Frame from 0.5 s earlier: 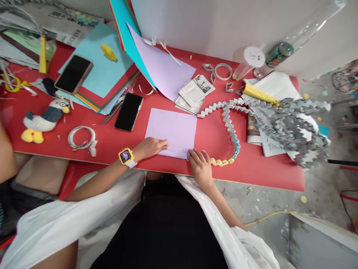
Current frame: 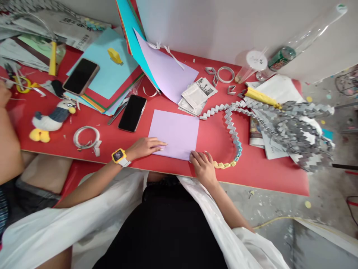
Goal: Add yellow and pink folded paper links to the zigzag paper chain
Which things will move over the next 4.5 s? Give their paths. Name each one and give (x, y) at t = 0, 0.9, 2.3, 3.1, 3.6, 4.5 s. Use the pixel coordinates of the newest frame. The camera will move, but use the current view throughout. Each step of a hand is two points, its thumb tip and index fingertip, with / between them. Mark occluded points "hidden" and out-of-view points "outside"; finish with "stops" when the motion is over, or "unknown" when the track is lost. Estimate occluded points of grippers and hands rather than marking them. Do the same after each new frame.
left hand: (162, 149)/(166, 145) (156, 147)/(165, 145) (160, 155)/(165, 151) (161, 138)/(167, 137) (164, 144)/(176, 142) (162, 144)/(176, 143)
right hand: (196, 160)/(190, 155) (166, 172)/(172, 152) (192, 160)/(186, 152) (192, 141)/(184, 138) (188, 145)/(178, 138) (215, 158)/(219, 147)

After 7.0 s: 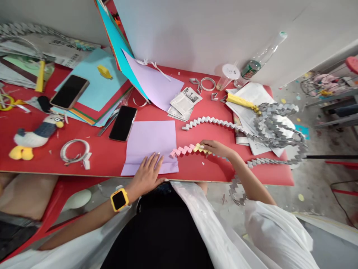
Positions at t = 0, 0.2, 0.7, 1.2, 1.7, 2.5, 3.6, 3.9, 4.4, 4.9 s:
creased lilac paper sheet: (152, 146) (151, 146) (150, 145) (152, 145) (156, 144) (160, 139) (161, 140) (162, 139) (162, 138) (160, 136)
long zigzag paper chain: (215, 151) (214, 152) (214, 159) (219, 161) (225, 161) (225, 161) (225, 161) (225, 161) (225, 161) (225, 158)
left hand: (165, 173)/(163, 157) (165, 174)/(164, 161) (161, 163)/(165, 157) (163, 165)/(173, 161) (166, 162)/(177, 160) (175, 155)/(179, 153) (155, 154)/(153, 148) (157, 155)/(158, 149) (175, 172)/(181, 160) (173, 163)/(180, 154)
right hand: (202, 146)/(200, 149) (201, 148)/(199, 151) (197, 158)/(194, 161) (182, 172)/(178, 163) (184, 170)/(177, 164) (186, 167)/(179, 159) (177, 164)/(176, 157) (176, 167)/(169, 157) (207, 164)/(215, 148) (225, 163)/(216, 151)

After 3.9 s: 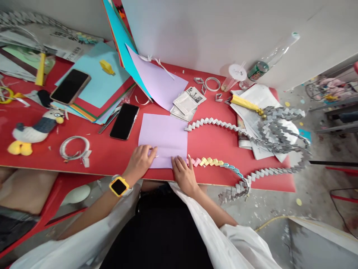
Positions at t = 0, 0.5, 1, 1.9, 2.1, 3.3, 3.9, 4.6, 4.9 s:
left hand: (158, 156)/(158, 149) (176, 173)/(182, 161) (173, 165)/(181, 156) (175, 161)/(179, 150) (172, 156)/(176, 146) (174, 158)/(182, 157) (176, 159)/(180, 154) (150, 149)/(147, 150) (151, 149)/(148, 147)
right hand: (176, 169)/(169, 158) (208, 167)/(218, 152) (226, 166)/(217, 153) (187, 162)/(183, 152) (185, 161)/(181, 159) (183, 169)/(184, 165) (182, 170)/(180, 161) (179, 172)/(179, 163) (180, 172)/(180, 165)

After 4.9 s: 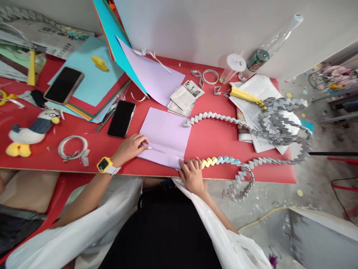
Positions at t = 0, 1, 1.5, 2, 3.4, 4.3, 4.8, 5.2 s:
creased lilac paper sheet: (164, 137) (163, 136) (163, 136) (165, 135) (163, 139) (178, 147) (172, 144) (163, 145)
left hand: (150, 146)/(147, 144) (168, 170)/(172, 156) (165, 165)/(172, 154) (159, 159)/(171, 153) (180, 169)/(182, 152) (178, 168)/(181, 154) (172, 162)/(172, 150) (151, 165)/(145, 148)
right hand: (179, 168)/(179, 160) (188, 163)/(183, 156) (188, 164)/(183, 156) (178, 167)/(177, 155) (179, 166)/(177, 154) stops

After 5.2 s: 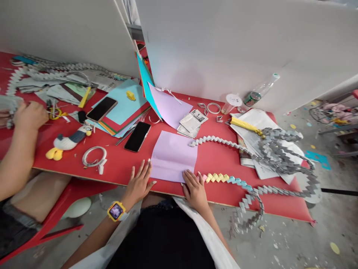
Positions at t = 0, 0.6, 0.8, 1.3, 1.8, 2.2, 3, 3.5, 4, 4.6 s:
thin white tape roll: (94, 156) (94, 153) (95, 143) (167, 147) (170, 144) (173, 145) (174, 152) (180, 158) (175, 156) (173, 159)
left hand: (156, 180)/(153, 163) (105, 154)/(103, 153) (95, 147)/(96, 144) (157, 144)/(157, 144) (162, 147)/(164, 144) (169, 153)/(168, 153) (170, 162)/(171, 162) (177, 172)/(180, 169) (169, 160)/(169, 162) (167, 164)/(167, 164)
right hand: (185, 184)/(182, 173) (183, 186)/(184, 172) (184, 186)/(186, 174) (172, 155)/(179, 138) (180, 154)/(177, 160) (171, 158)/(177, 164) (183, 157)/(184, 164) (185, 157)/(184, 166) (197, 152)/(194, 162) (214, 146)/(210, 157)

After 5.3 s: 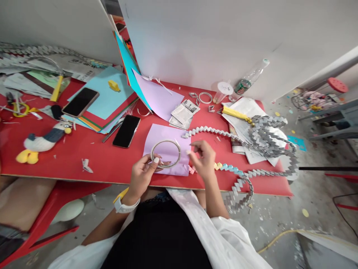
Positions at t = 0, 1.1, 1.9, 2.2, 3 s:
thin white tape roll: (166, 153) (171, 160) (153, 148) (142, 149) (140, 149)
left hand: (158, 159)/(158, 158) (164, 162)/(164, 160) (149, 154)/(148, 153) (139, 156)/(138, 156) (136, 155)/(136, 154)
right hand: (188, 149)/(192, 149) (203, 144)/(204, 153) (233, 142)/(228, 137) (219, 141)/(215, 141) (245, 156)/(239, 154)

